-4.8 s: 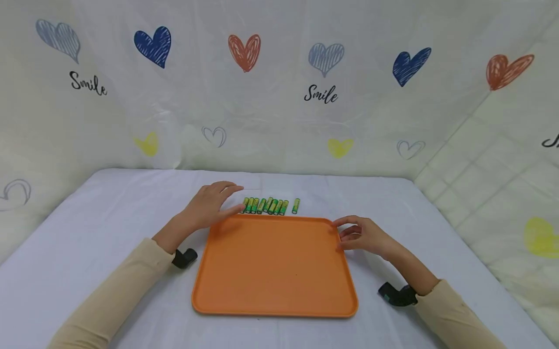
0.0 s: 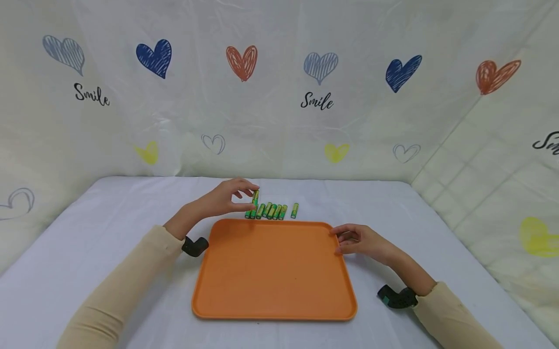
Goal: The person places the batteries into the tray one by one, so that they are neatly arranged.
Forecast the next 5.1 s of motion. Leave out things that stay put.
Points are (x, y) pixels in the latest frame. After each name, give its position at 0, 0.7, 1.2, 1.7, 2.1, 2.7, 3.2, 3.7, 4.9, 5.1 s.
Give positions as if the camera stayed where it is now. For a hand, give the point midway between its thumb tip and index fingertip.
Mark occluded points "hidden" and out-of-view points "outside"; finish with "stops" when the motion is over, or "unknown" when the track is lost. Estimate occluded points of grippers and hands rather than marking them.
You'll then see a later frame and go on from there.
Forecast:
green and yellow battery: (255, 198) (271, 209) (286, 218) (297, 221) (305, 225) (314, 229) (320, 233) (326, 238) (333, 243) (333, 243)
left hand: (262, 200) (277, 211) (294, 220) (304, 224) (313, 227) (321, 230) (329, 235) (336, 240) (339, 245) (341, 245)

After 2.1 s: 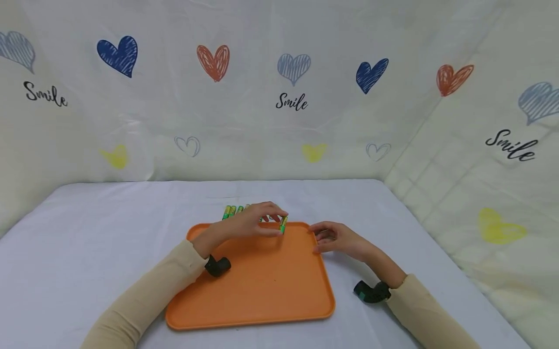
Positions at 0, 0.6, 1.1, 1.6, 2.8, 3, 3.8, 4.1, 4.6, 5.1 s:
green and yellow battery: (283, 225) (292, 229) (298, 233) (304, 237) (311, 242) stops
left hand: (291, 227) (299, 230) (307, 234) (314, 239) (317, 243) (318, 243) (319, 243) (318, 242) (310, 239) (301, 226)

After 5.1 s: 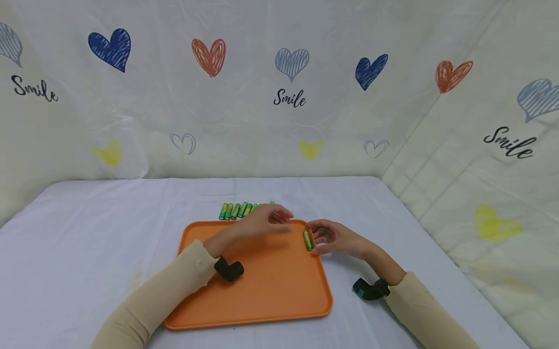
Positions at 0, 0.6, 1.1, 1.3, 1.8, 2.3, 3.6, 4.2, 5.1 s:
green and yellow battery: (223, 211) (223, 211) (223, 211) (223, 211) (223, 211) (223, 211) (224, 209) (227, 205) (249, 206)
left hand: (300, 224) (280, 216) (263, 205) (253, 200) (238, 201) (237, 206) (233, 210) (235, 207) (257, 209)

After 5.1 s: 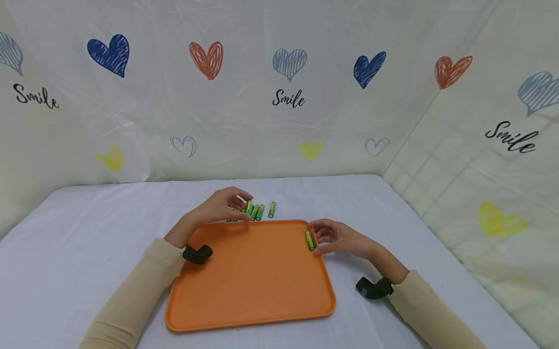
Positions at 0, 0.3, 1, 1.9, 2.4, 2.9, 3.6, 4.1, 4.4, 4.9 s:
green and yellow battery: (249, 207) (255, 209) (272, 216) (286, 226) (293, 232) (297, 236) (305, 239) stops
left hand: (258, 210) (264, 212) (280, 220) (296, 228) (304, 234) (308, 238) (316, 241) (315, 242) (314, 242) (309, 240)

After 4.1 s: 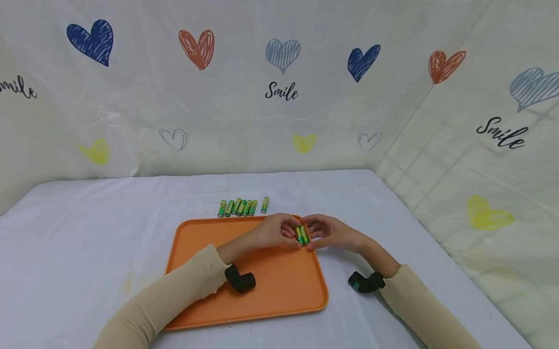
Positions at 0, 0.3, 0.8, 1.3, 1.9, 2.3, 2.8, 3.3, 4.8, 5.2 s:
left hand: (308, 237) (308, 237) (302, 235) (292, 233) (280, 229) (268, 221) (251, 210) (236, 203) (231, 209) (231, 208)

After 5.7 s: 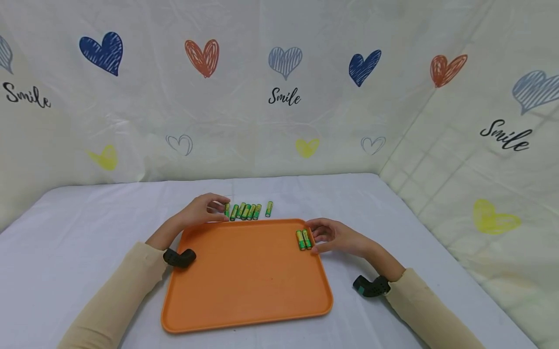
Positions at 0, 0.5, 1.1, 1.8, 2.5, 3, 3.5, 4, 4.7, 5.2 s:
green and yellow battery: (227, 209) (231, 210) (241, 211) (258, 213) (277, 219) (289, 230) (293, 238) stops
left hand: (236, 211) (238, 211) (248, 212) (265, 214) (285, 221) (297, 231) (305, 239) (308, 241) (307, 239) (299, 239)

